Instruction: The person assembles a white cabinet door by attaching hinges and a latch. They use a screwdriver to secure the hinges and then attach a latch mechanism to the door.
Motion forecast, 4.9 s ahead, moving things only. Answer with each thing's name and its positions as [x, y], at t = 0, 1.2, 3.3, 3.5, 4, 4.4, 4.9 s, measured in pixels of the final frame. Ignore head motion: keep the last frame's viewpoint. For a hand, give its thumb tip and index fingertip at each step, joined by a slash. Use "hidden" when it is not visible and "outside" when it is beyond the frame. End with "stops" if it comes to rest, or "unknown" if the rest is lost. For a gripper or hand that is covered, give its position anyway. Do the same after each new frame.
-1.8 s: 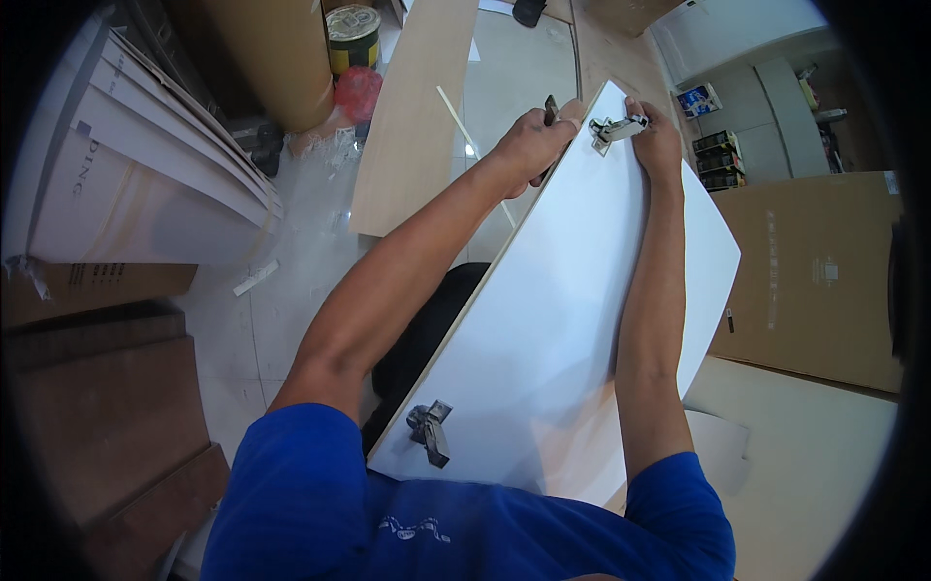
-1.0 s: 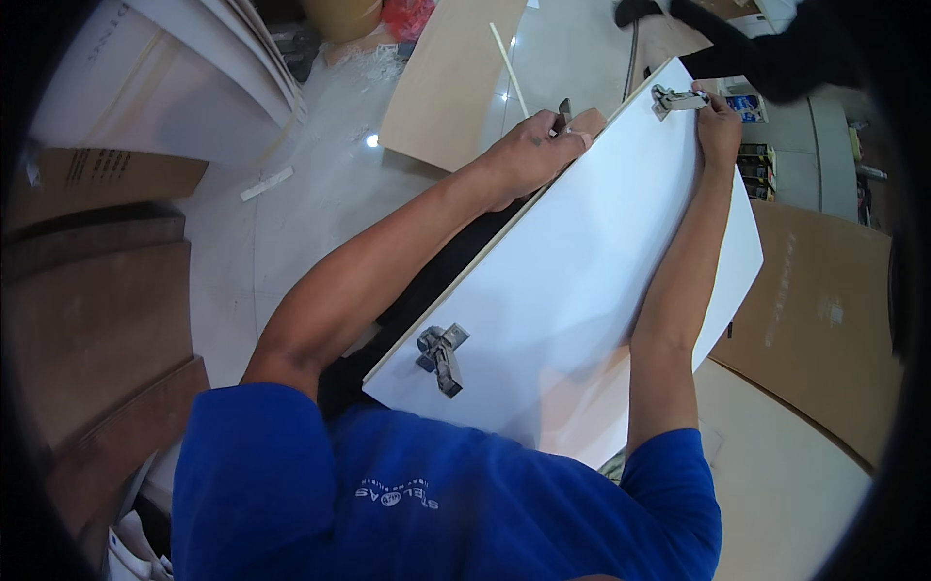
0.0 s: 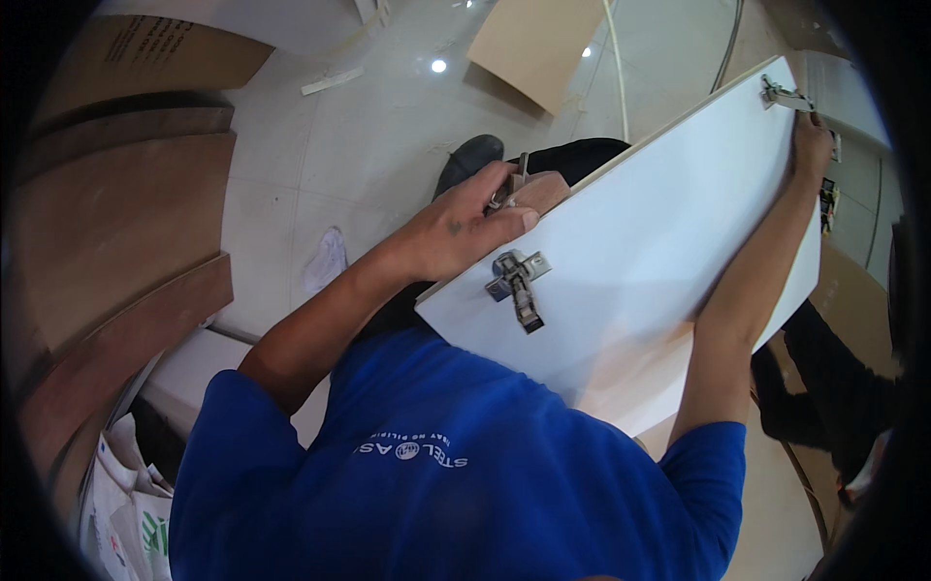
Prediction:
white cabinet door with metal hinges: [650, 250] [654, 249] [667, 234] [673, 246] [670, 246] [679, 228] [677, 231]
small wooden hand plane: [524, 199] [430, 129] [380, 209] [380, 196] [388, 194] [388, 198] [578, 60]
left hand: [533, 218]/[523, 188] [429, 165]/[398, 58] [381, 202]/[386, 206] [386, 192]/[389, 197] [389, 192]/[392, 198] [389, 195]/[393, 197] [589, 44]/[593, 51]

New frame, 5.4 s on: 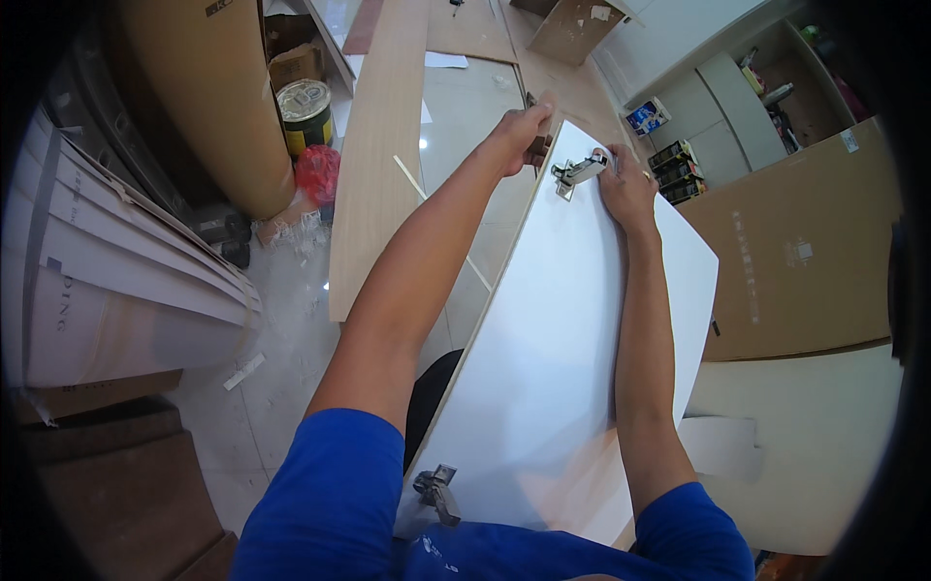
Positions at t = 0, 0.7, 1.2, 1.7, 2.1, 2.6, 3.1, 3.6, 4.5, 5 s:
white cabinet door with metal hinges: [564, 346] [570, 346] [563, 346] [558, 350] [552, 353] [549, 354] [551, 357] [555, 367] [570, 360] [577, 357]
small wooden hand plane: [540, 131] [547, 123] [541, 128] [535, 146] [524, 172] [510, 192] [493, 237] [464, 316] [427, 401] [411, 446]
left hand: [548, 105]/[551, 121] [565, 103]/[562, 117] [559, 110]/[555, 124] [547, 132]/[548, 152] [536, 160]/[536, 183] [523, 181]/[524, 205] [506, 234]/[503, 256] [478, 316]/[478, 333] [435, 411]/[440, 407] [420, 459]/[420, 448]
right hand: [599, 158]/[606, 152] [598, 154]/[607, 150] [592, 153]/[600, 152] [595, 158]/[600, 151] [591, 154]/[599, 154] [587, 149]/[596, 149] [587, 148]/[598, 150] [592, 145]/[604, 144] [591, 138]/[602, 138] [596, 136]/[607, 136]

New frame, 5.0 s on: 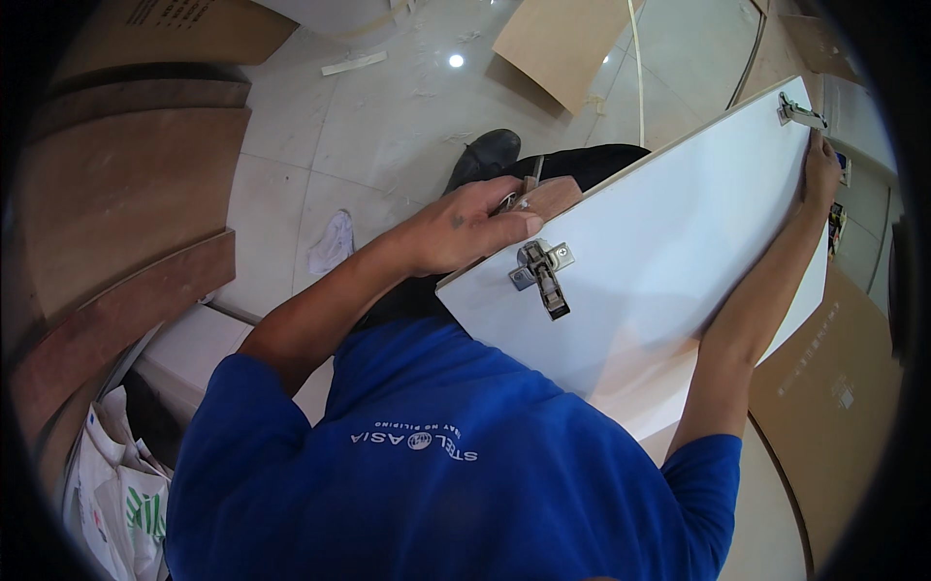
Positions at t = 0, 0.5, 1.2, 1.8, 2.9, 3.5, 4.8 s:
white cabinet door with metal hinges: [662, 264] [668, 261] [680, 266] [686, 282] [696, 259] [696, 259] [686, 240]
small wooden hand plane: [532, 205] [493, 232] [387, 272] [445, 212] [530, 87] [466, 112] [507, 88]
left hand: [541, 221]/[532, 215] [500, 245]/[499, 235] [395, 272]/[401, 266] [435, 245]/[472, 182] [525, 125]/[504, 6] [471, 143]/[443, 55] [479, 56]/[536, 82]
right hand: [814, 123]/[817, 134] [815, 124]/[820, 135] [826, 144]/[827, 154] [832, 170]/[833, 172] [682, 28]/[669, 41] [716, 58]/[708, 29] [791, 197]/[802, 194]

